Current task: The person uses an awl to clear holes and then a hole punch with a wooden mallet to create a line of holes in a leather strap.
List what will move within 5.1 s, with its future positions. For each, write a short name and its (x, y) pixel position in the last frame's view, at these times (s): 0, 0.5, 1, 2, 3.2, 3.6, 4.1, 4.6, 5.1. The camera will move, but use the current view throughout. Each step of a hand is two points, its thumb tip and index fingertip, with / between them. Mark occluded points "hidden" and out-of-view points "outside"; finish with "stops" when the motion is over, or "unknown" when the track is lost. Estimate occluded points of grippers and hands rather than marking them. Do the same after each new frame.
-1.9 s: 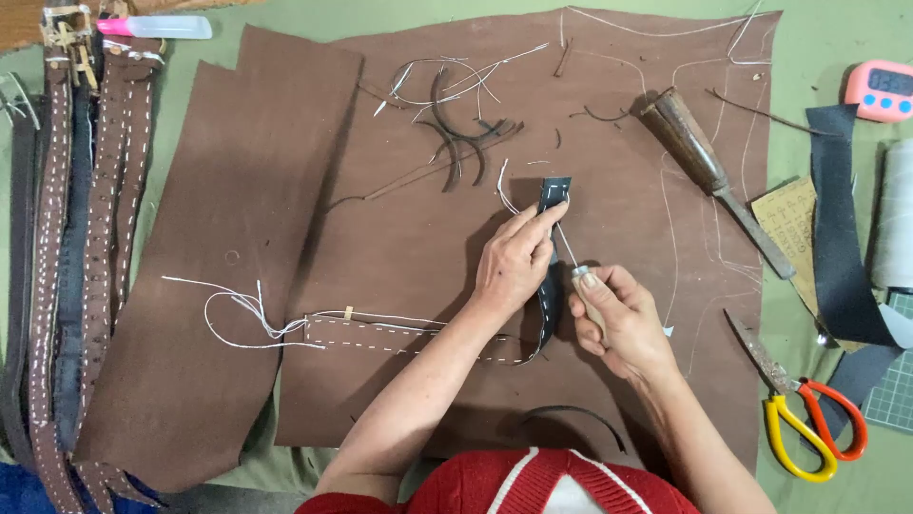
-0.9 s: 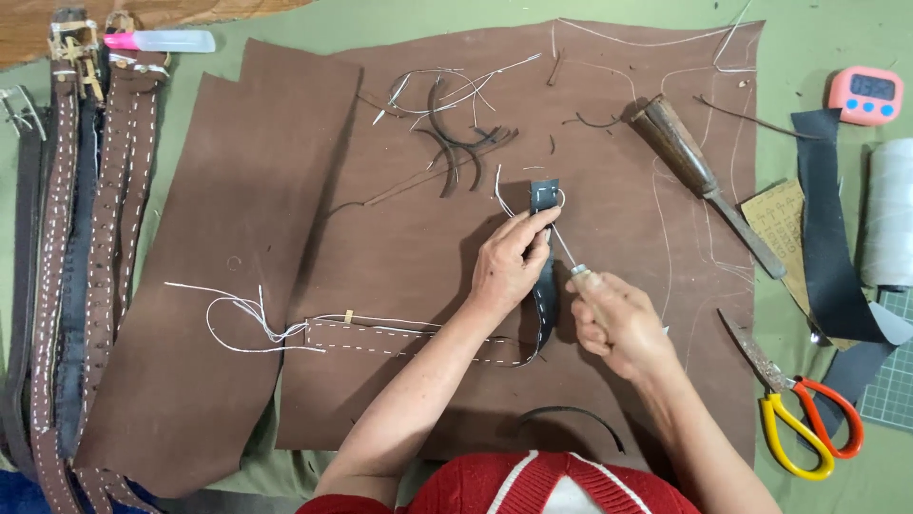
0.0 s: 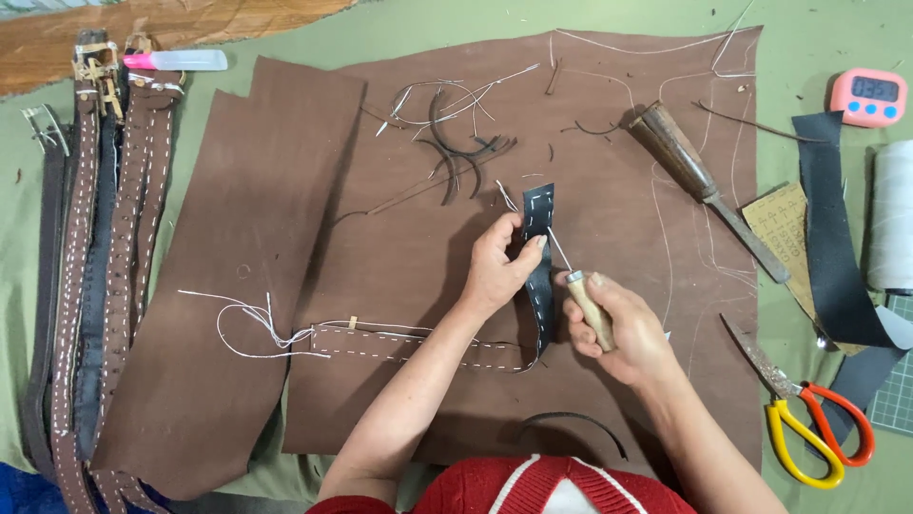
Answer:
stitched brown and black leather strap: (508, 357) (507, 356) (510, 354) (524, 357) (512, 339) (515, 329) (511, 326) (512, 325) (518, 340)
wooden-handled awl: (579, 287) (574, 289) (579, 294) (585, 320) (552, 304) (553, 292) (555, 306) (564, 294) (583, 276)
left hand: (542, 240)/(534, 227) (540, 234)/(527, 233) (539, 239)/(533, 238) (519, 292)/(510, 292) (524, 230)/(530, 224) (519, 228)/(522, 226) (514, 222)/(518, 220) (523, 226)/(529, 218) (521, 204)/(522, 213)
right hand: (590, 277)/(567, 281) (575, 286)/(555, 277) (581, 294)/(560, 285) (562, 330)/(578, 306) (557, 287)/(531, 296) (533, 301)/(547, 287) (544, 316)/(548, 306) (549, 307)/(555, 294) (573, 281)/(570, 263)

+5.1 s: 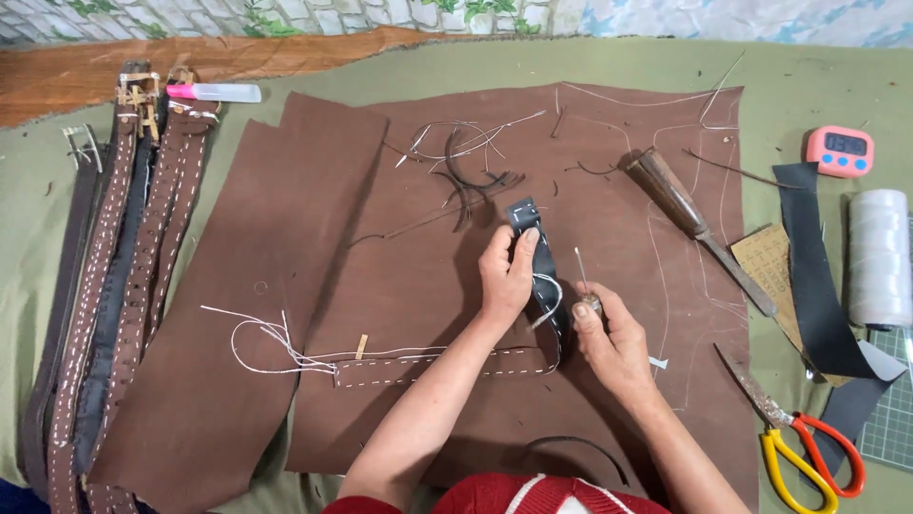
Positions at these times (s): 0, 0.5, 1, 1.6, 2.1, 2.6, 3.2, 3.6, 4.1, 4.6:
wooden-handled awl: (589, 301) (581, 297) (578, 296) (575, 295) (577, 291) (583, 292) (598, 293) (617, 293) (631, 277) (596, 260)
left hand: (531, 232)/(532, 241) (534, 235)/(531, 248) (539, 235)/(534, 249) (544, 238)/(534, 253) (551, 239)/(538, 252) (548, 241)/(540, 250) (550, 242)/(537, 254) (551, 244)/(536, 255) (551, 241)/(536, 252) (568, 262)/(571, 259)
right hand: (579, 306)/(577, 289) (568, 301)/(571, 283) (565, 301)/(569, 284) (563, 300)/(565, 283) (563, 296)/(565, 280) (572, 293)/(570, 281) (596, 295)/(584, 284) (619, 297)/(605, 284) (614, 283)/(617, 266) (565, 257)/(579, 249)

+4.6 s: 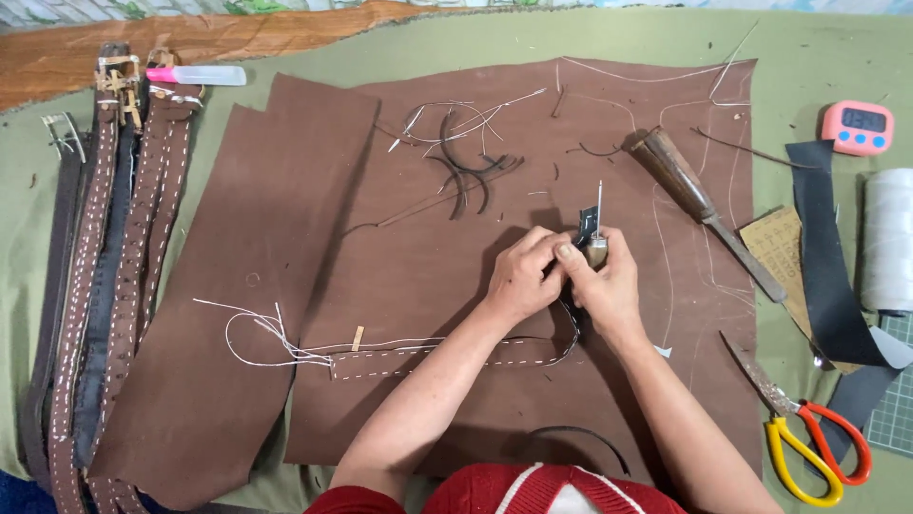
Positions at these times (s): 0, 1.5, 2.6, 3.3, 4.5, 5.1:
stitched brown and black leather strap: (536, 350) (446, 322) (444, 296) (444, 315) (423, 346) (419, 347)
wooden-handled awl: (596, 247) (638, 257) (603, 280) (597, 279) (607, 278) (594, 326)
left hand: (567, 250)/(571, 247) (405, 340)/(439, 311) (559, 297)/(553, 287) (560, 313)/(556, 267) (554, 286)/(552, 270) (548, 284)/(547, 281)
right hand: (564, 245)/(579, 236) (600, 275)/(615, 266) (565, 288)/(578, 280) (563, 294)/(577, 275) (573, 281)/(586, 273) (592, 340)/(589, 300)

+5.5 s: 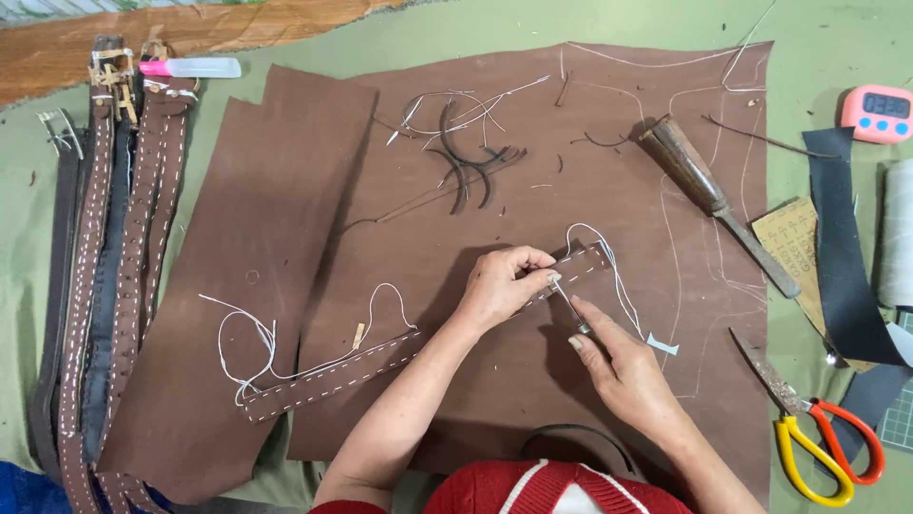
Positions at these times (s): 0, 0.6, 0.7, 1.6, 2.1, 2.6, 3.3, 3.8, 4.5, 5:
stitched brown and black leather strap: (422, 340) (420, 341) (419, 339) (422, 337) (429, 333) (423, 338) (422, 339) (420, 340) (433, 300) (446, 297)
wooden-handled awl: (585, 328) (588, 322) (588, 321) (587, 323) (631, 282) (601, 317) (591, 323) (586, 323) (565, 278) (572, 278)
left hand: (552, 277)/(554, 272) (550, 286)/(554, 270) (550, 287)/(553, 271) (548, 288)/(553, 269) (549, 284)/(558, 272) (551, 286)/(552, 269) (547, 287)/(552, 269) (548, 281)/(556, 267) (538, 239)/(554, 237) (559, 250)/(568, 249)
right hand: (577, 343)/(576, 300) (578, 333)/(578, 292) (577, 334)/(575, 292) (576, 333)/(576, 293) (601, 293)/(610, 262) (601, 329)/(591, 295) (583, 329)/(574, 299) (583, 327)/(575, 300) (564, 294)/(563, 263) (595, 269)/(568, 259)

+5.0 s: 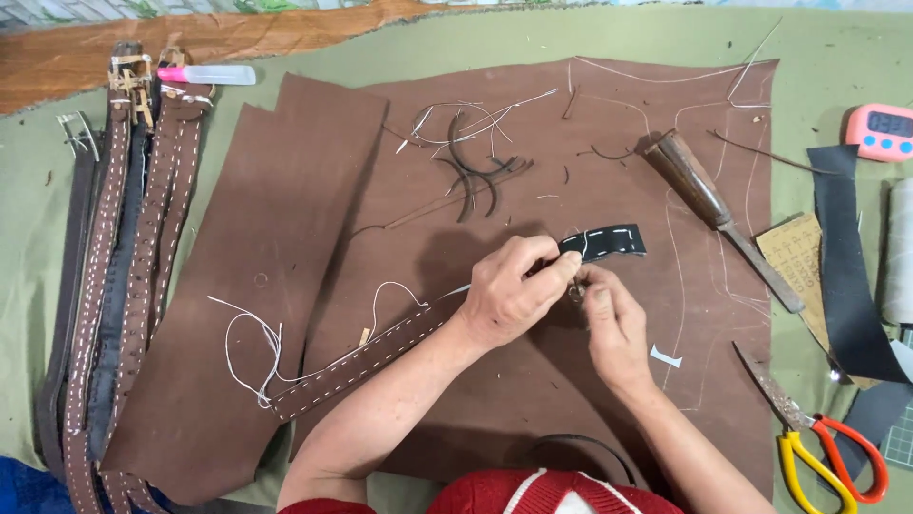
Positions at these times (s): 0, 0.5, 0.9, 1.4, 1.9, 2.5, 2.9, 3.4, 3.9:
stitched brown and black leather strap: (451, 306) (457, 315) (461, 316) (467, 309) (466, 316) (465, 330) (469, 332) stops
wooden-handled awl: (576, 290) (584, 308) (581, 311) (580, 316) (579, 318) hidden hidden hidden hidden
left hand: (563, 262)/(573, 261) (580, 283)/(590, 281) (575, 281)/(581, 283) (578, 288)/(585, 288) (576, 296)/(583, 296) (570, 304)/(575, 307) stops
right hand: (600, 281)/(572, 271) (610, 263)/(577, 286) (609, 259)/(579, 286) (611, 267)/(563, 267) (611, 280)/(576, 282) (594, 278)/(559, 282) (599, 285)/(574, 289) (592, 274)/(563, 286) (600, 284)/(564, 291)

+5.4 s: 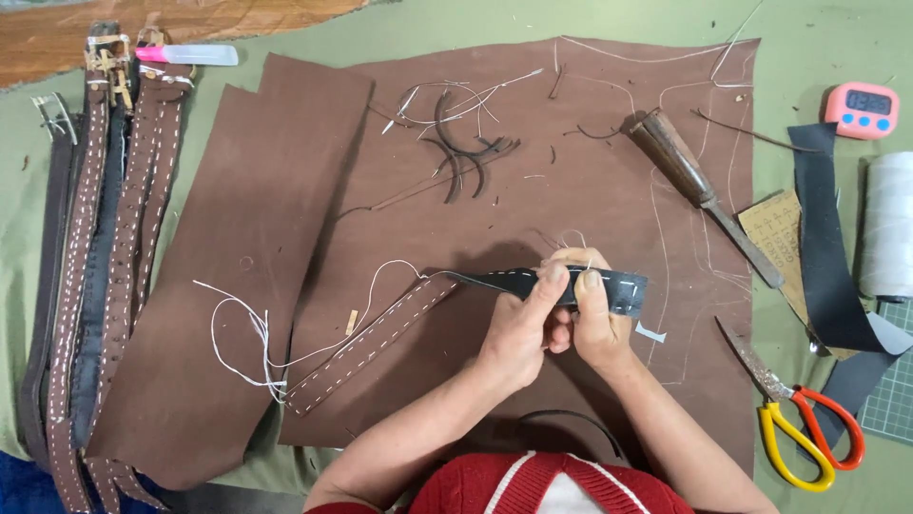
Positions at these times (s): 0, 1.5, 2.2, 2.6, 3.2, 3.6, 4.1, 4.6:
stitched brown and black leather strap: (464, 278) (448, 303) (460, 296) (449, 297) (469, 292) (465, 293) (439, 307) (441, 302)
wooden-handled awl: hidden hidden (578, 296) (569, 299) (595, 280) (618, 284) (565, 251) hidden
left hand: (565, 267)/(572, 302) (551, 266)/(569, 275) (568, 317)/(544, 323) (455, 307)/(421, 273) (458, 314)/(435, 285) (464, 312)/(439, 283) (525, 268)/(507, 240) (531, 269)/(507, 244)
right hand: (592, 264)/(547, 261) (596, 279)/(545, 265) (600, 257)/(574, 280) (598, 262)/(549, 281) (574, 236)/(586, 216) (591, 236)/(589, 225) (572, 268)/(574, 251) (793, 230)/(788, 214)

